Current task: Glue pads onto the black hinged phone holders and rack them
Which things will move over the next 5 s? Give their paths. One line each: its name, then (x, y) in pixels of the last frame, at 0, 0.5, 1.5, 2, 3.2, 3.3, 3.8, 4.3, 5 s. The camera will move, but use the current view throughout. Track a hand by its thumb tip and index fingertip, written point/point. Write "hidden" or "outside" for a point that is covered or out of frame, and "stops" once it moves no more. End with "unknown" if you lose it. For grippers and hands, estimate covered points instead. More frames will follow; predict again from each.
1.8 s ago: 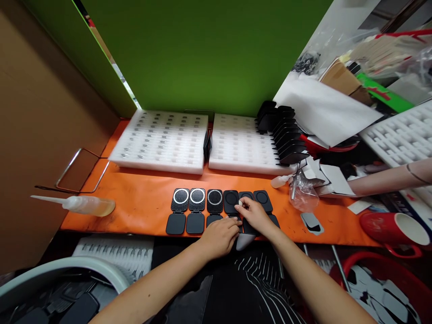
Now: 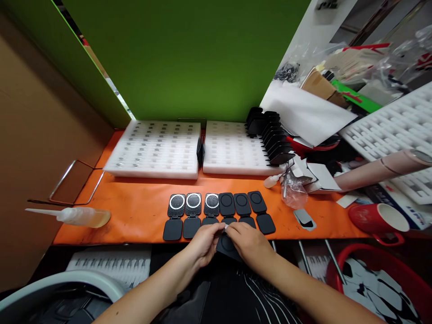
black square pad with ring: (228, 244) (244, 203) (213, 206) (210, 205) stops
white backing paper sheet: (228, 240) (218, 239) stops
left hand: (227, 225)/(226, 231) (213, 231)/(215, 237) (214, 240)/(217, 237) (214, 239)/(219, 233) stops
right hand: (230, 235)/(224, 234) (244, 202)/(243, 189) (217, 206)/(220, 200) (214, 204)/(217, 199) (214, 203)/(217, 199) (214, 203)/(216, 199) (213, 203)/(215, 199) (213, 203)/(215, 199) (212, 204)/(211, 201)

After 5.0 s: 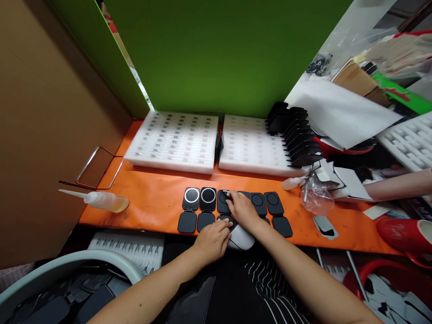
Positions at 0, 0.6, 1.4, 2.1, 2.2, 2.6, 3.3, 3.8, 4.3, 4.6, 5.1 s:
black square pad with ring: hidden hidden hidden hidden hidden hidden hidden (257, 199) (255, 224) (243, 228) (238, 229)
black square pad with ring: hidden hidden hidden hidden hidden hidden hidden (226, 194) (231, 220) (227, 238) hidden
white backing paper sheet: (240, 239) (244, 235) (350, 167) (344, 183) (349, 184) stops
white backing paper sheet: hidden hidden hidden (219, 142) (218, 141) (219, 141) (213, 142) (237, 197) (240, 216) (232, 219) (239, 261)
left hand: (228, 235)/(232, 231) (235, 226)/(239, 229) (221, 193)/(222, 186) (219, 150)/(213, 137) (216, 148)/(214, 140) (225, 150)/(223, 147) (203, 142)/(203, 144) (226, 198)/(218, 181) (244, 210)/(241, 201) (235, 227)/(232, 221) (227, 257)/(223, 255)
right hand: (227, 200)/(226, 197) (253, 223)/(251, 223) (359, 173)/(363, 174) (351, 184)/(354, 178) (352, 188)/(353, 182) (293, 195)/(286, 191) (267, 195)/(259, 193) (255, 194)/(243, 194) (245, 205)/(238, 208) (245, 219)/(240, 228) (243, 229)/(236, 230)

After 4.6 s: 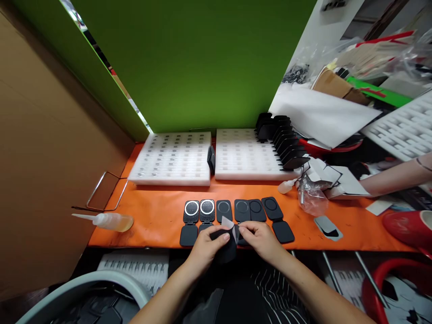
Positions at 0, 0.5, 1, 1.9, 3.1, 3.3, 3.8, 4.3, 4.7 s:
black square pad with ring: (236, 234) (231, 235) (212, 210) (205, 210) stops
black square pad with ring: (224, 247) hidden hidden hidden hidden hidden (208, 251) (202, 237) (241, 201)
white backing paper sheet: (228, 227) (235, 268) (219, 254) (217, 252) (218, 251) (215, 247) (207, 237) (199, 226) (182, 207)
left hand: (229, 235)/(228, 229) (223, 265)/(221, 263) (209, 255)/(212, 256) (209, 250)/(214, 251) (209, 248)/(216, 250) (210, 247)/(215, 249) (204, 231)/(206, 236) (191, 219)/(190, 225) (170, 204)/(170, 208)
right hand: (240, 226)/(238, 235) (238, 236)/(232, 238) (217, 212)/(222, 216) (209, 212)/(213, 216) (207, 206)/(214, 208) (211, 200)/(215, 203) (211, 238)/(207, 238) (214, 238)/(205, 241) (247, 209)/(257, 201)

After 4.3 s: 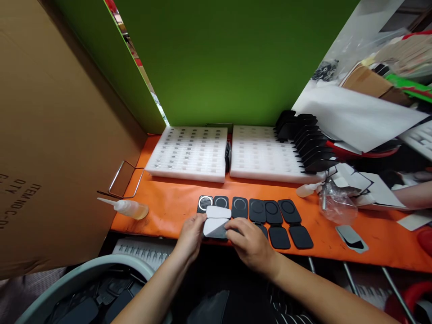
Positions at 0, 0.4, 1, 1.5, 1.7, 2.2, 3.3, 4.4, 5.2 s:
black hinged phone holder: (203, 212) (203, 212) (203, 212) (203, 212) (203, 212) (203, 212) (203, 220) (254, 235) (254, 236)
black square pad with ring: (220, 233) (265, 200) (326, 211) (294, 207) (290, 216) (289, 218) (331, 177) (253, 215) (254, 216)
white backing paper sheet: (217, 221) (199, 201) (274, 202) (289, 222) (286, 228) (271, 227) hidden hidden hidden
left hand: (208, 214)/(207, 219) (187, 196)/(186, 201) (266, 204)/(259, 203) (287, 214)/(274, 212) (286, 219)/(274, 212) (274, 213)/(265, 214) (211, 221)/(201, 213) (259, 250)/(255, 221) (260, 250)/(252, 218)
right hand: (233, 235)/(225, 237) (271, 209)/(284, 201) (337, 227)/(341, 223) (313, 220)/(308, 211) (301, 215)/(294, 205) (302, 211)/(301, 213) (318, 203)/(335, 188) (260, 218)/(263, 210) (260, 219)/(261, 211)

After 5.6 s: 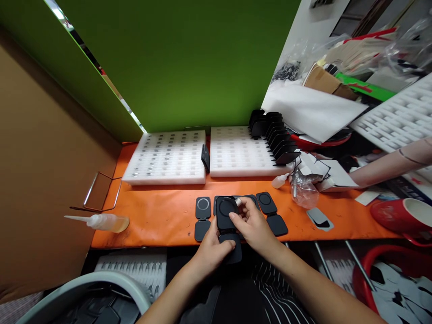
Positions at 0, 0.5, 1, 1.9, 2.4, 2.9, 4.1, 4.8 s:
black hinged phone holder: (228, 231) (226, 231) (231, 235) (277, 117) (264, 123) (262, 126) hidden hidden
black hinged phone holder: (203, 220) (203, 220) (203, 220) (203, 220) (203, 219) (203, 219) (264, 129) (274, 125)
black hinged phone holder: (222, 214) (222, 214) (222, 214) (222, 214) (222, 214) (222, 214) (223, 217) (245, 194)
black square pad with ring: (222, 203) (222, 203) (222, 203) (222, 203) (222, 203) (222, 203) (221, 206) (249, 184)
left hand: (234, 243)/(226, 211) (232, 228)/(227, 215) (215, 213)/(235, 211) (225, 198)/(225, 197) unknown
right hand: (232, 214)/(233, 207) (227, 211)/(231, 202) (229, 201)/(232, 209) (285, 114)/(278, 113) (267, 118)/(265, 118) (262, 125)/(259, 125) (264, 134)/(262, 133) (255, 183)/(247, 182)

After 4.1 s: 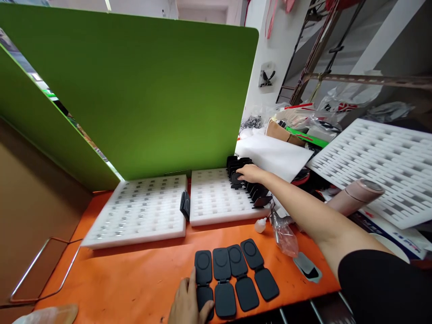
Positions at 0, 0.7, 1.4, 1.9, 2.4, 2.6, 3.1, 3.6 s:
black hinged phone holder: (205, 284) (222, 256) (242, 182) hidden hidden hidden (240, 181) hidden
black hinged phone holder: (223, 282) (223, 282) (222, 257) (244, 183) (233, 187) (234, 207) (229, 211) (235, 188)
black square pad with ring: (221, 264) (221, 264) (216, 243) (223, 222) (229, 204) (231, 198) (226, 202) hidden
black square pad with ring: (203, 266) (227, 241) hidden hidden hidden hidden hidden hidden
left hand: (202, 299)/(194, 272) (221, 253)/(228, 257) (220, 237)/(221, 238) (238, 174)/(241, 178) (234, 182)/(233, 183) (232, 192)/(231, 195) (226, 197)/(227, 197) (233, 185)/(232, 182)
right hand: (239, 180)/(237, 178) (232, 240)/(225, 239) (241, 180)/(239, 178) (243, 182)/(236, 175) (243, 182)/(237, 180) (241, 188)/(241, 186) (241, 177)/(241, 176) (243, 180)/(238, 180)

